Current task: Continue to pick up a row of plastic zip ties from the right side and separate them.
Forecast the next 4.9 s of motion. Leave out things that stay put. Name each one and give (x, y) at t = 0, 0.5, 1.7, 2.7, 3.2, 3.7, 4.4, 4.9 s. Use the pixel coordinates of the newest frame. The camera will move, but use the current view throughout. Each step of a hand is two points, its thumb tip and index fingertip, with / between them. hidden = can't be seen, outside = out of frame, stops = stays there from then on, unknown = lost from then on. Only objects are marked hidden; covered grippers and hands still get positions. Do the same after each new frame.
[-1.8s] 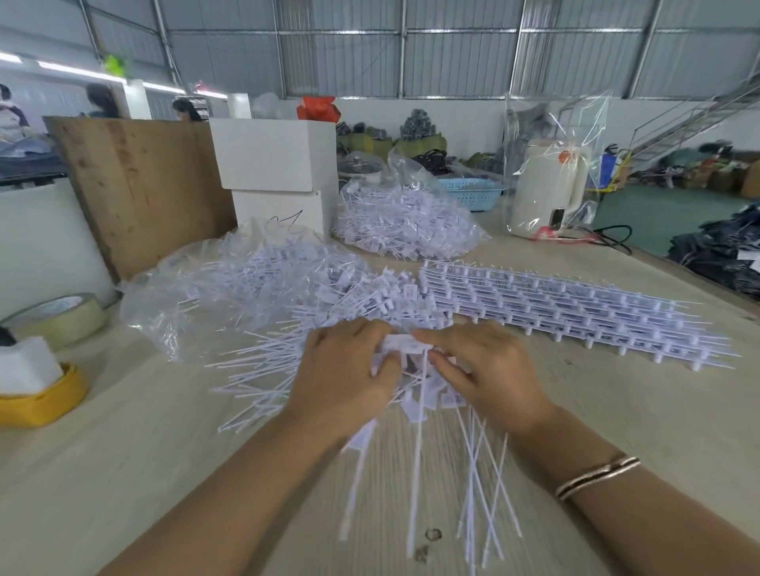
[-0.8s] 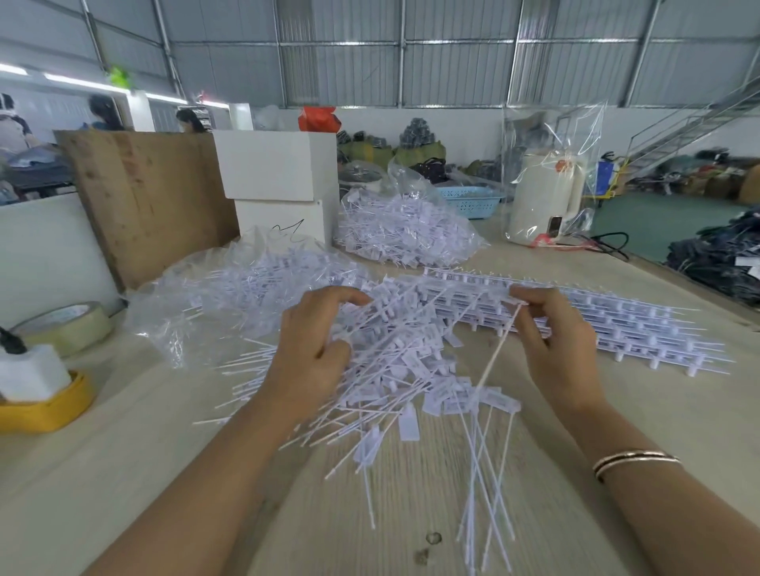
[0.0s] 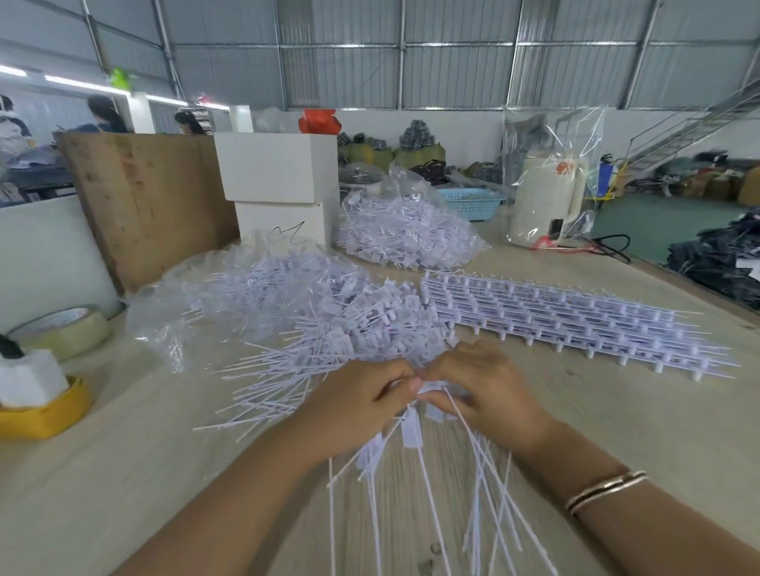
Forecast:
row of joined white zip ties: (413, 387) (389, 379) (412, 372) (407, 384) (380, 390) (405, 374) stops
left hand: (419, 380)/(415, 401) (395, 357)/(404, 375) (406, 362)/(393, 383) (406, 377)/(392, 397) (355, 364)/(385, 368) (394, 358)/(403, 351) (407, 368)/(407, 373) (415, 375)/(412, 364)
right hand: (413, 391)/(422, 379) (446, 365)/(428, 362) (432, 363)/(425, 355) (427, 370)/(411, 376) (477, 371)/(432, 364) (414, 373)/(415, 363) (428, 371)/(415, 371) (475, 363)/(430, 354)

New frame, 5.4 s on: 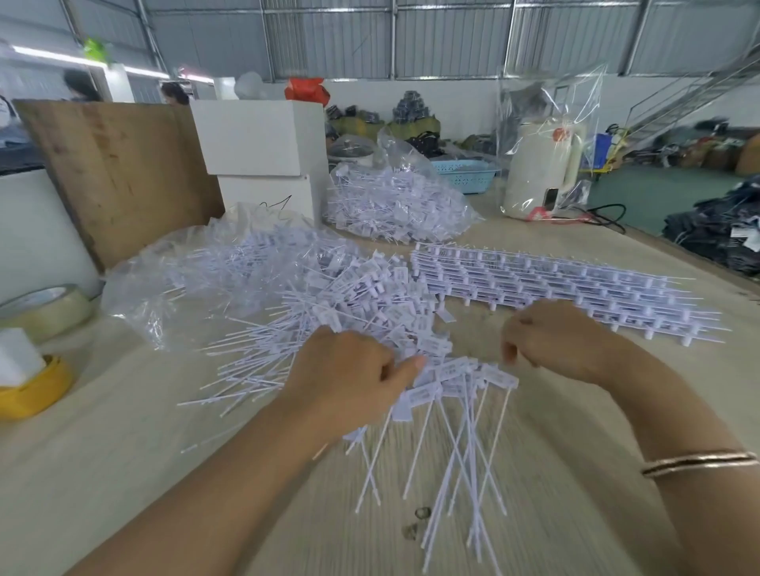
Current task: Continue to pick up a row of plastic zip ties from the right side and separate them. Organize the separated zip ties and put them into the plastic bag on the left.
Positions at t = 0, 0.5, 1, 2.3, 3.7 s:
bunch of loose white zip ties: (344, 318) (356, 322) (363, 314) (368, 319) (346, 310)
left hand: (422, 352)/(365, 387) (432, 409)/(397, 373) (374, 346)/(378, 299) (339, 333)/(339, 301) (380, 379)/(378, 335)
right hand: (499, 334)/(509, 367) (444, 399)/(424, 424) (446, 345)/(416, 361) (359, 328)/(362, 336) (348, 331)/(358, 344)

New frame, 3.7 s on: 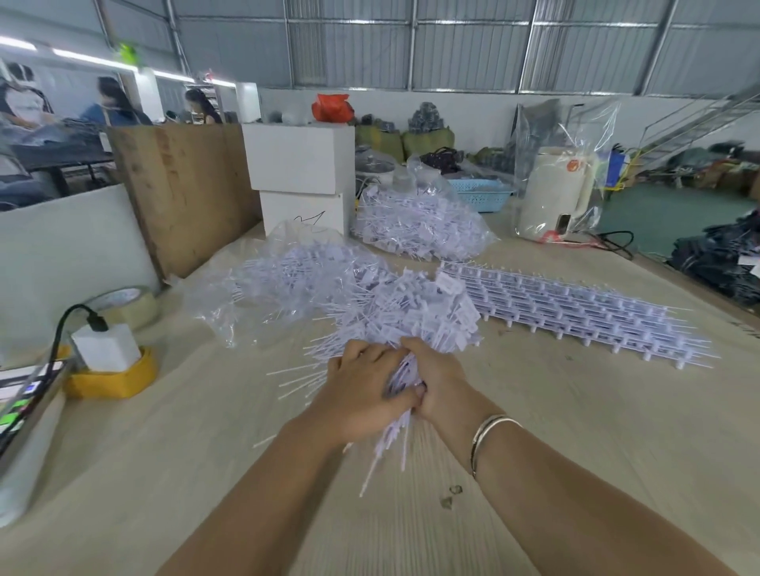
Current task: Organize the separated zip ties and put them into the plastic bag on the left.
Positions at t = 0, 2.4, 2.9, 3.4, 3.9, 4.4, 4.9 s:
clear plastic bag of zip ties: (283, 279) hidden hidden (293, 266) (301, 269) stops
bunch of loose white zip ties: (398, 327) hidden (390, 310) stops

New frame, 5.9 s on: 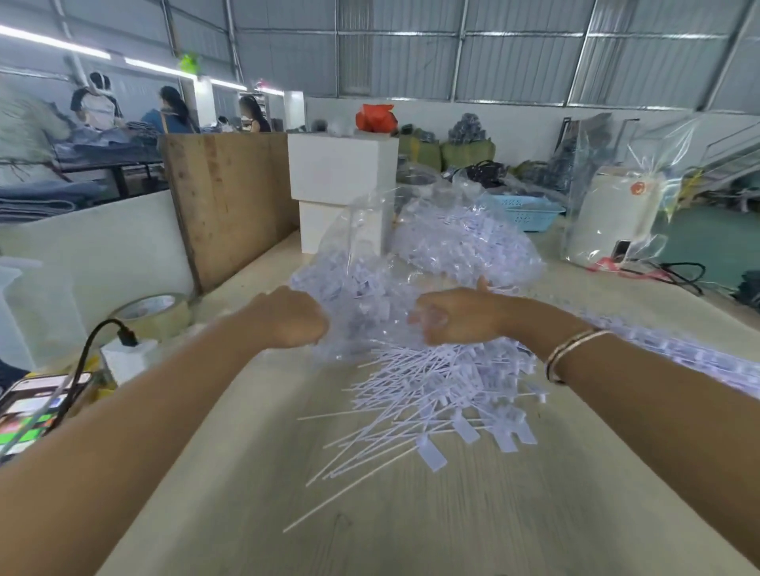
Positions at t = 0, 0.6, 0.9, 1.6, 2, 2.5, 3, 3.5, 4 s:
clear plastic bag of zip ties: (356, 297) (335, 312) (335, 312) (335, 312) (335, 312) (335, 312) (330, 313) (326, 309) (316, 303)
bunch of loose white zip ties: (449, 382) (466, 376) (466, 364) (473, 355) (486, 363) (516, 354) (544, 317) (588, 267) (491, 259)
left hand: (318, 327)/(309, 337) (467, 433)/(429, 369) (451, 417)/(411, 370) (444, 402)/(438, 366) (460, 431)/(449, 398) (456, 442)/(452, 430) (427, 355)/(411, 345) (362, 367)/(363, 335) (357, 306)/(360, 314)
right hand: (422, 336)/(412, 324) (512, 437)/(477, 434) (465, 376)/(451, 397) (432, 336)/(420, 351) (455, 353)/(450, 362) (502, 351)/(496, 357) (516, 317)/(511, 319) (553, 262)/(564, 268) (461, 272)/(454, 275)

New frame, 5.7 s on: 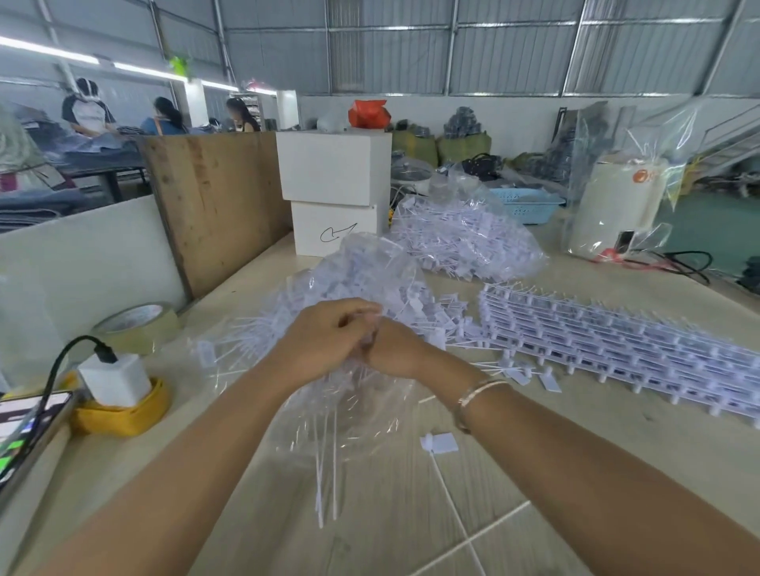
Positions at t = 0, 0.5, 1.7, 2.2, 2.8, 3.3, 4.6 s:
clear plastic bag of zip ties: (332, 309) (327, 313) (326, 335) (329, 327) (323, 319) (321, 317) (297, 326)
white tagged zip tie: (449, 493) (453, 495) (405, 419) (476, 445) (451, 438) stops
white tagged zip tie: (477, 536) (477, 536) (559, 467) (499, 514) (455, 443) (477, 467) (477, 467)
white tagged zip tie: outside outside (586, 520) hidden hidden hidden hidden
left hand: (372, 313)/(387, 303) (370, 382)/(371, 345) (535, 459)/(524, 454) (430, 355)/(421, 337) (391, 362)/(388, 344) (380, 315)/(395, 273) (386, 372)/(387, 344)
right hand: (349, 343)/(342, 330) (446, 444)/(433, 428) (482, 386)/(470, 383) (490, 459)/(470, 426) (460, 438)/(451, 350) (399, 372)/(421, 328) (391, 313)/(382, 311)

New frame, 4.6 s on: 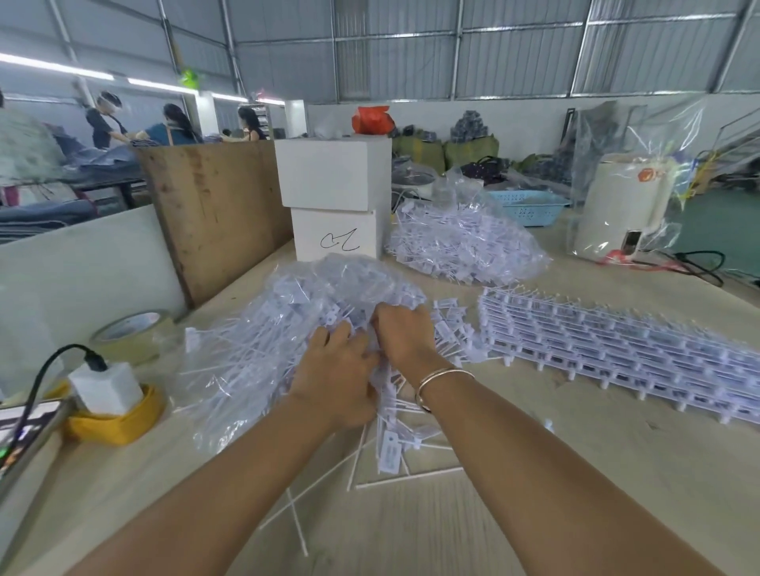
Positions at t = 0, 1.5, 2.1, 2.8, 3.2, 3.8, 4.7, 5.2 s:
clear plastic bag of zip ties: (291, 333) (302, 318) (313, 321) (333, 320) (316, 321) (313, 306) (321, 287) (327, 290)
left hand: (378, 379)/(380, 350) (385, 362)/(382, 340) (367, 363)/(356, 326) (360, 229)/(378, 227) (409, 397)/(427, 367) (334, 328)/(334, 314) (334, 271)/(325, 286) (338, 272)/(329, 288)
right hand: (386, 319)/(377, 316) (416, 302)/(427, 323) (441, 314)/(455, 292) (440, 319)/(437, 324) (461, 314)/(459, 312) (497, 391)/(468, 388) (380, 367)/(397, 370) (424, 350)/(413, 324)

